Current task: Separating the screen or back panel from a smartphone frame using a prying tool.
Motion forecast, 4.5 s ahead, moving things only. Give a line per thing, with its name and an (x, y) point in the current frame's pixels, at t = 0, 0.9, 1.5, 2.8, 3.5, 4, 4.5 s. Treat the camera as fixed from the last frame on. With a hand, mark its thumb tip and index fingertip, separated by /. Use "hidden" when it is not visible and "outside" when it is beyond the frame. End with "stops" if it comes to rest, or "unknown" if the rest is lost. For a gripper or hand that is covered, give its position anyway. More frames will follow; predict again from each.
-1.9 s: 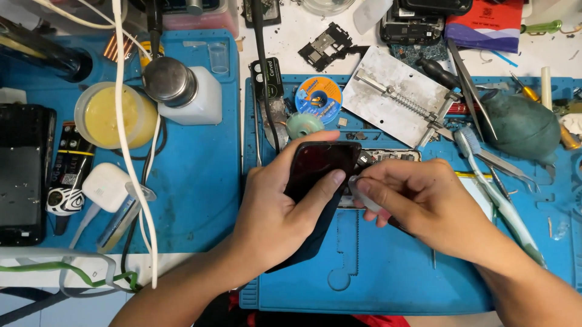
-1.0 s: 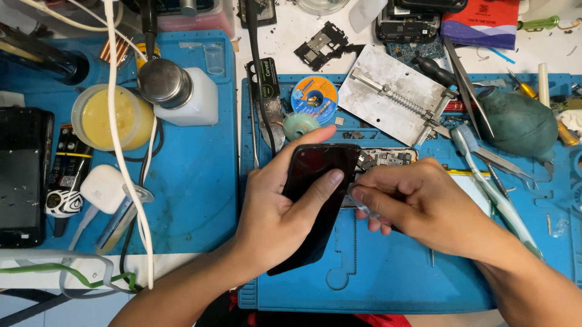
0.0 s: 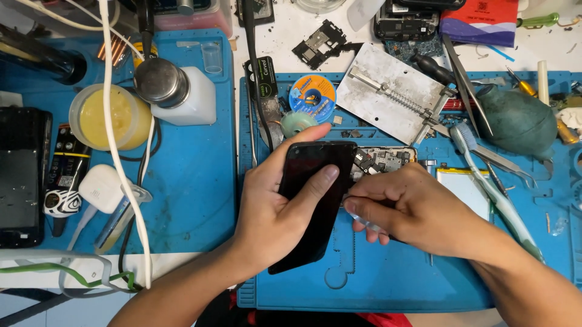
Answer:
black phone screen assembly: (314, 205) (314, 198) (313, 196) (280, 172) (224, 188) (223, 187) (310, 216)
thin metal prying tool with black label: (366, 221) hidden hidden hidden (394, 203) (392, 199) (404, 203)
left hand: (334, 168)/(328, 128) (328, 175)/(324, 137) (323, 165)/(319, 135) (276, 134)/(261, 112) (244, 122)/(264, 117) (259, 129)/(280, 132) (311, 161)/(299, 138)
right hand: (348, 205)/(354, 223) (352, 202)/(360, 230) (342, 217)/(347, 231) (348, 219)/(365, 248) (379, 162)/(366, 188) (378, 159)/(365, 182) (391, 161)/(375, 188)

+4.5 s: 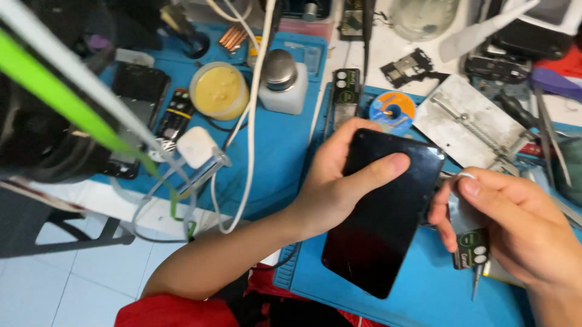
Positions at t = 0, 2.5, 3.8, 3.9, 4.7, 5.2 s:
black phone screen assembly: (382, 211) (416, 225) (407, 221) (405, 223) (400, 228) (397, 228)
thin metal prying tool with black label: (467, 225) (527, 222) (561, 222) outside (557, 159) (552, 160)
left hand: (399, 160)/(385, 142) outside (425, 210)/(432, 177) (427, 213)/(437, 183) (431, 218)/(443, 192) (433, 216)/(443, 193)
right hand: (464, 183)/(438, 206) (475, 239)/(487, 225) outside/(559, 133) (560, 186)/(569, 130) (463, 197)/(495, 215) (459, 193)/(486, 205)

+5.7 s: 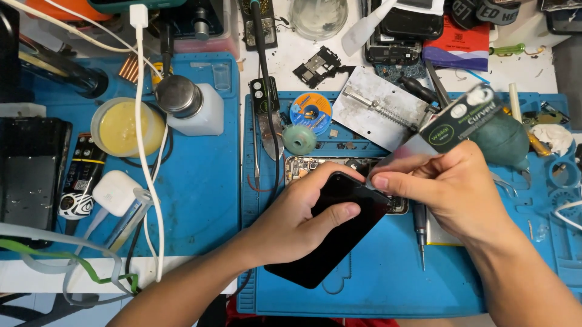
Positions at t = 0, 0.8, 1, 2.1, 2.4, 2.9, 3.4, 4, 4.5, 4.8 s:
black phone screen assembly: (329, 231) (326, 230) (325, 231) (323, 241) (319, 236) (316, 236) (323, 232) (324, 199) (328, 197) (331, 194)
thin metal prying tool with black label: (436, 136) (450, 172) (447, 188) (417, 143) (434, 155) (423, 166) (422, 132) (434, 136) (434, 142) (429, 195)
left hand: (356, 205)/(363, 186) (351, 199)/(354, 186) (352, 199)/(351, 189) (353, 209)/(347, 201) (353, 207)/(346, 208) (347, 202)/(334, 199) (352, 199)/(348, 193) (315, 159)/(305, 153) (317, 166)/(300, 163) (327, 179)/(307, 171)
right hand: (377, 183)/(377, 174) (370, 180)/(377, 172) (365, 184)/(381, 181) (362, 184)/(364, 175) (374, 192)/(371, 186) (358, 179)/(384, 187) (364, 175)/(364, 170) (376, 170)/(378, 164) (368, 166)/(374, 178) (364, 173)/(380, 183)

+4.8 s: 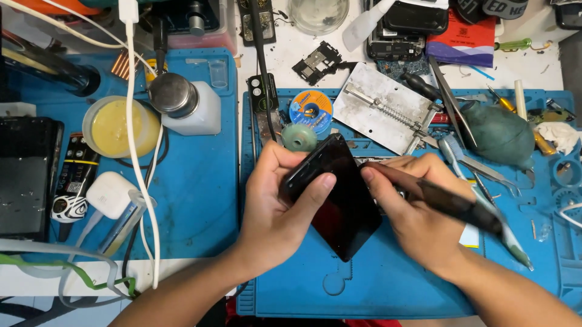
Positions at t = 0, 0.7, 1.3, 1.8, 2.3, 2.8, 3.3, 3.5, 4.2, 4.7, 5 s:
black phone screen assembly: (335, 196) (330, 188) (320, 202) (325, 215) (329, 220) (329, 218) (327, 221) (328, 220) (331, 221) (331, 214) (330, 212)
thin metal prying tool with black label: (435, 196) (448, 152) (442, 246) (457, 242) (461, 247) (462, 238) (451, 215) (453, 212) (449, 204) (450, 198) (441, 187)
left hand: (330, 180)/(309, 171) (320, 167)/(301, 156) (329, 185)/(303, 167) (332, 193)/(306, 177) (333, 198)/(309, 175) (340, 204)/(309, 177) (352, 200)/(302, 176) (352, 204)/(303, 177) (356, 204)/(308, 173) (352, 204)/(311, 166) (353, 202)/(309, 162)
right hand: (367, 173)/(384, 183) (375, 176)/(377, 170) (368, 210)/(391, 220) (368, 219)/(400, 233) (367, 225)/(403, 239) (368, 221)/(401, 233) (363, 214)/(395, 225) (360, 213)/(392, 227) (358, 213)/(392, 227) (360, 205)/(395, 219) (361, 202)/(384, 213)

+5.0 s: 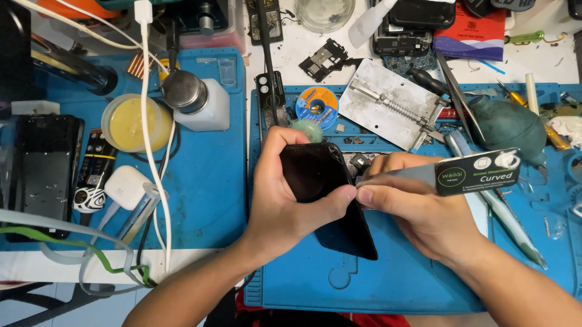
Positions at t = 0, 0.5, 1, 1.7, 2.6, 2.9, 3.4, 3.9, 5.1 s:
black phone screen assembly: (329, 201) (329, 205) (330, 200) (350, 203) (356, 213) (358, 211) (359, 214) (354, 214) (353, 218)
thin metal prying tool with black label: (440, 177) (441, 179) (433, 166) (457, 162) (449, 163) (451, 163) (442, 162) (478, 167) (427, 307)
left hand: (351, 191)/(310, 153) (348, 190)/(310, 155) (349, 180)/(308, 154) (351, 199)/(323, 153) (338, 190)/(357, 191) (346, 239)/(359, 189) (341, 223)/(349, 187) (338, 215)/(338, 194) (343, 224)/(348, 191)
right hand: (360, 193)/(384, 204) (358, 200)/(394, 210) (363, 189)/(378, 196) (379, 198)/(382, 195) (370, 200)/(393, 207) (371, 201)/(380, 203) (370, 201)/(387, 203) (390, 190)/(399, 170) (379, 247)/(381, 238)

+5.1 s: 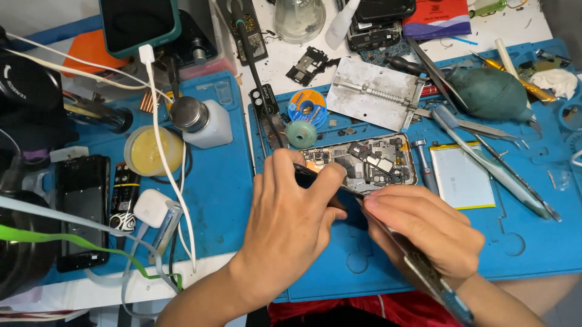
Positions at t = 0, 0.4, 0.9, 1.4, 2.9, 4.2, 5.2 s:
thin metal prying tool with black label: (416, 260) (374, 270) (387, 268) (422, 251) (413, 196) (393, 206) (353, 167)
left hand: (340, 206)/(335, 174) (335, 204)/(333, 174) (331, 202)/(332, 179) (332, 201)/(334, 179) (322, 201)/(330, 177) (333, 207)/(329, 182) (328, 183)/(329, 173)
right hand: (367, 215)/(367, 207) (354, 218)/(359, 211) (357, 213)/(361, 211) (363, 208)/(368, 201) (349, 202)/(342, 180) (365, 200)/(344, 184) (469, 161)/(460, 158)

